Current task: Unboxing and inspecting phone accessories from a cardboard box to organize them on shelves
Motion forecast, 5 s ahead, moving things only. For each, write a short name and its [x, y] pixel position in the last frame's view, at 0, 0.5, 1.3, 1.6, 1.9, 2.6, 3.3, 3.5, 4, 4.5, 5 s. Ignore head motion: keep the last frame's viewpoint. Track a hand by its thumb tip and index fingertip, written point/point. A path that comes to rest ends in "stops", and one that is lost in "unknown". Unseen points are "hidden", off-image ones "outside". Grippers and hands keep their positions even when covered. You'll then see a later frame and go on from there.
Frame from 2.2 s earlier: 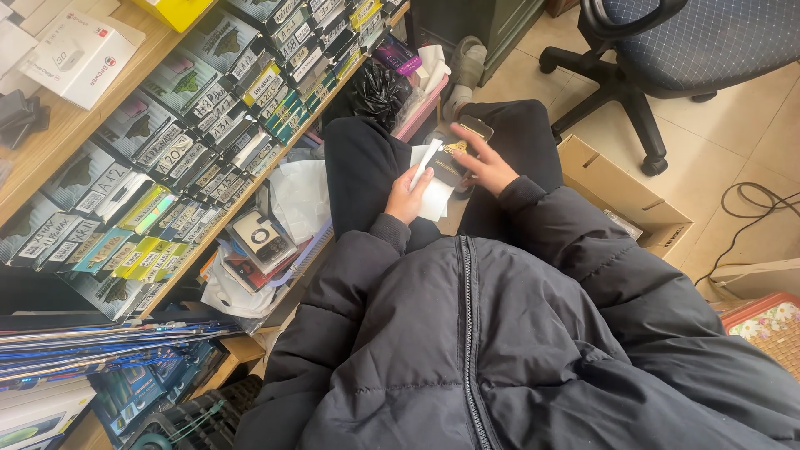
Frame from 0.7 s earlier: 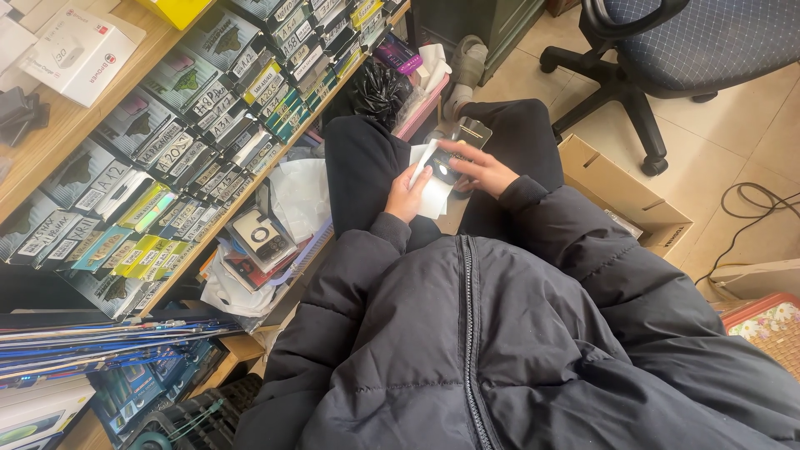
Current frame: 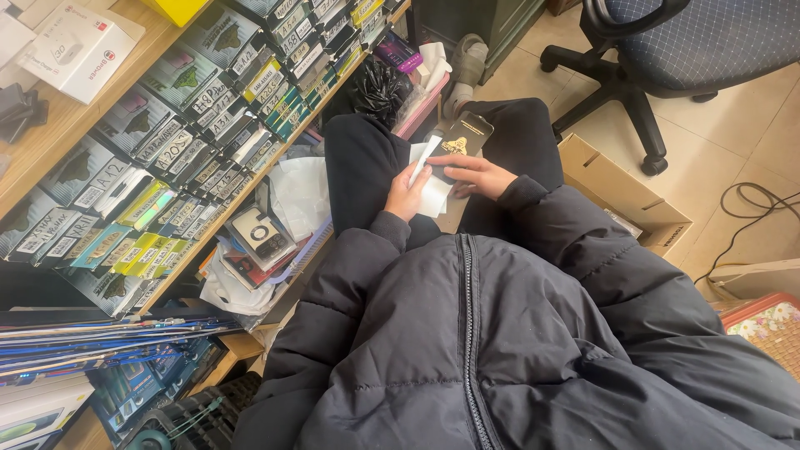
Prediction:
right hand: [447, 168]/[434, 160] [445, 166]/[433, 153] [444, 169]/[429, 159] [461, 146]/[467, 114] [446, 172]/[432, 162] [451, 161]/[441, 145] [465, 140]/[472, 114] [463, 142]/[470, 114] [457, 150]/[452, 128] [445, 171]/[432, 159] [452, 157]/[443, 138]

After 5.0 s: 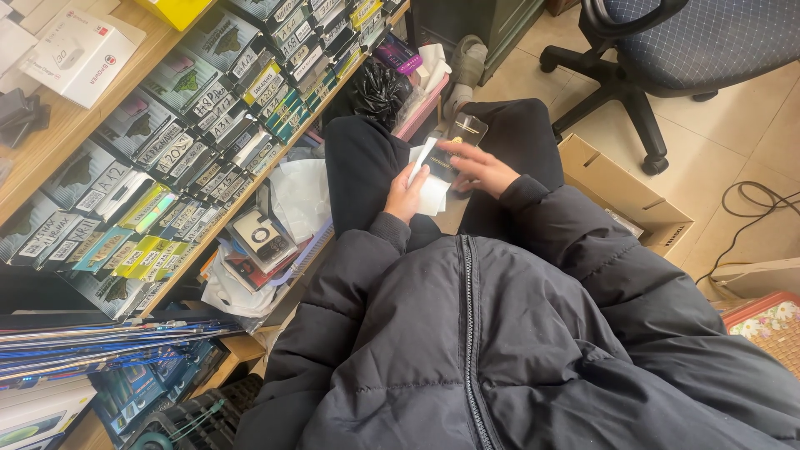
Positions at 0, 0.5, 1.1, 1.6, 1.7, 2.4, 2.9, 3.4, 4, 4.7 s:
white paper sleeve: [428, 184] [428, 184] [426, 184] [421, 180] [420, 179] [429, 185] [433, 188] [433, 187] [433, 188] [442, 194]
left hand: [429, 169]/[431, 172] [431, 167]/[432, 169] [431, 166]/[430, 165] [423, 163]/[420, 161] [423, 163]/[418, 162] [432, 170]/[434, 168] [437, 169]/[439, 173] [436, 170]/[437, 168] [434, 170]/[435, 170] [442, 167]/[447, 169]
right hand: [452, 158]/[442, 139] [462, 147]/[462, 120] [462, 144]/[459, 122] [447, 169]/[435, 167] [447, 167]/[438, 172] [452, 158]/[442, 141] [464, 145]/[467, 117] [456, 152]/[452, 129] [453, 158]/[441, 143] [465, 137]/[464, 139]

